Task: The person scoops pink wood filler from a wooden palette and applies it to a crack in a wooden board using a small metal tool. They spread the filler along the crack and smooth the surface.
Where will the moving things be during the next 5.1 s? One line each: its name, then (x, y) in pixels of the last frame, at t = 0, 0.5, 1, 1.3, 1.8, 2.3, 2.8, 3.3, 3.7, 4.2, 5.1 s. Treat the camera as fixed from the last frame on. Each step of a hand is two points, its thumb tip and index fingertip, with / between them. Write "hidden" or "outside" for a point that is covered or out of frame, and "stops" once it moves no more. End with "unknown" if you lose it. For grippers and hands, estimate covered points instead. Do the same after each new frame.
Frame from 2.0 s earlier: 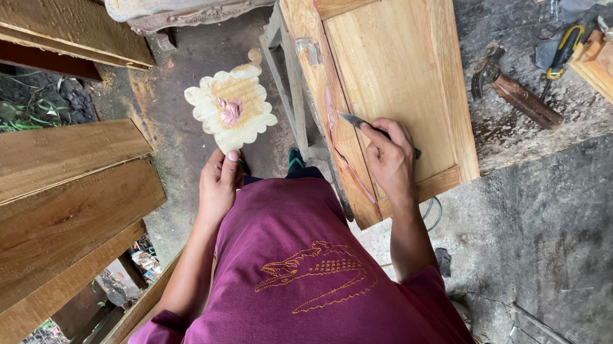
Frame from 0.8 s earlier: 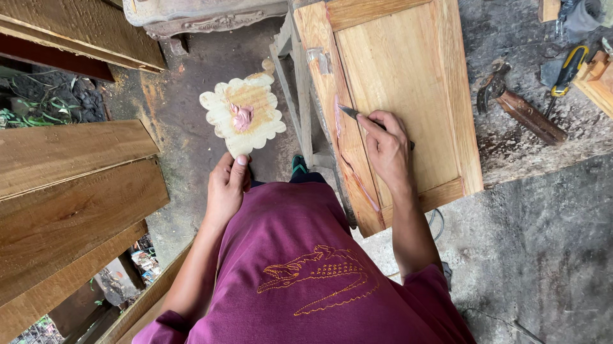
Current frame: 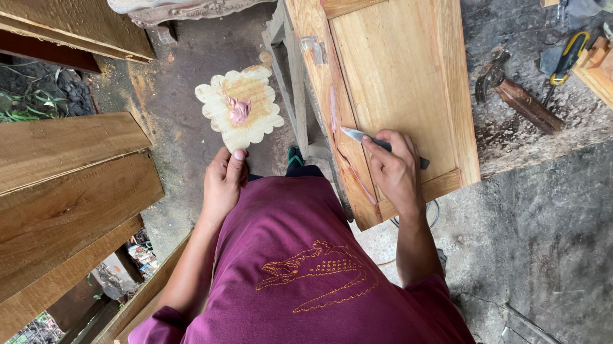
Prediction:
scalloped wooden palette with pink filler: (239, 107) (237, 111) (233, 112) (238, 111) (261, 111) (271, 112) (256, 109) (250, 108) (251, 111) stops
small metal knife with dark handle: (383, 145) (376, 117) (375, 128) (380, 125) (347, 152) (313, 142) (342, 151) (363, 153) (360, 156) (363, 152) (370, 155)
left hand: (240, 149)/(247, 159) (239, 153)/(247, 161) (236, 152)/(244, 160) (239, 152)/(247, 159) (256, 155)/(262, 161) (269, 158)/(268, 166) (255, 155)/(258, 157) (251, 150)/(257, 156) (252, 151)/(257, 157) stops
right hand: (375, 151)/(364, 137) (373, 122)/(362, 111) (373, 130)/(361, 122) (378, 125)/(367, 114) (351, 149)/(345, 136) (316, 153)/(303, 135) (340, 153)/(338, 142) (362, 156)/(358, 141) (356, 162)/(351, 149) (366, 162)/(357, 147) (368, 162)/(361, 149)

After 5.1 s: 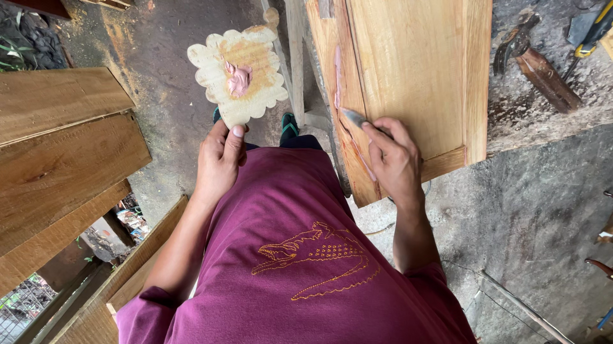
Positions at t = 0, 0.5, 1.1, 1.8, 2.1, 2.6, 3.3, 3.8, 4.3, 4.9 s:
small metal knife with dark handle: (375, 130) (373, 120) (371, 123) (378, 135) (378, 134) (382, 132) (387, 128) (378, 115) (376, 113) (381, 127)
right hand: (373, 138)/(366, 122) (373, 130)/(364, 113) (373, 129)/(363, 113) (373, 140)/(365, 125) (375, 142)/(366, 125) (379, 139)/(368, 122) (380, 136)/(369, 120) (375, 122)/(365, 107) (374, 119)/(362, 104) (381, 131)/(369, 119)

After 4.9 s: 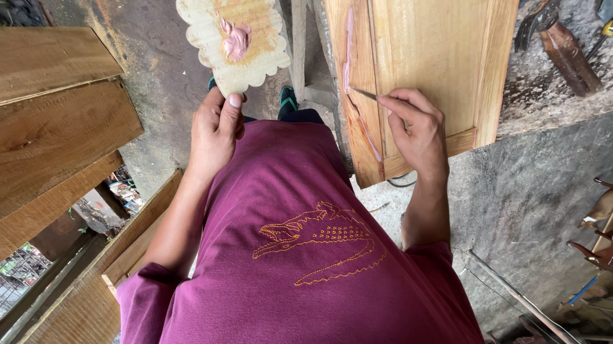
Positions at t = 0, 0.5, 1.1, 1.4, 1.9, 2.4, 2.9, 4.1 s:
scalloped wooden palette with pink filler: (236, 37) (235, 40) (234, 44) (237, 42) (239, 46) (233, 45) (234, 48) (207, 42)
small metal knife with dark handle: (393, 104) (382, 98) (387, 103) (393, 95) (396, 100) (407, 98) (397, 89) (395, 49)
left hand: (237, 93)/(244, 102) (236, 95)/(242, 104) (236, 97)/(243, 105) (239, 97)/(245, 105) (239, 99)/(245, 107) (235, 99)/(241, 108) (235, 102)/(242, 111) (217, 99)/(226, 107)
right hand: (392, 108)/(381, 94) (380, 104)/(373, 88) (383, 108)/(375, 94) (388, 104)/(382, 91) (392, 106)/(386, 96) (398, 104)/(391, 94) (387, 95)/(377, 87) (387, 57)/(375, 47)

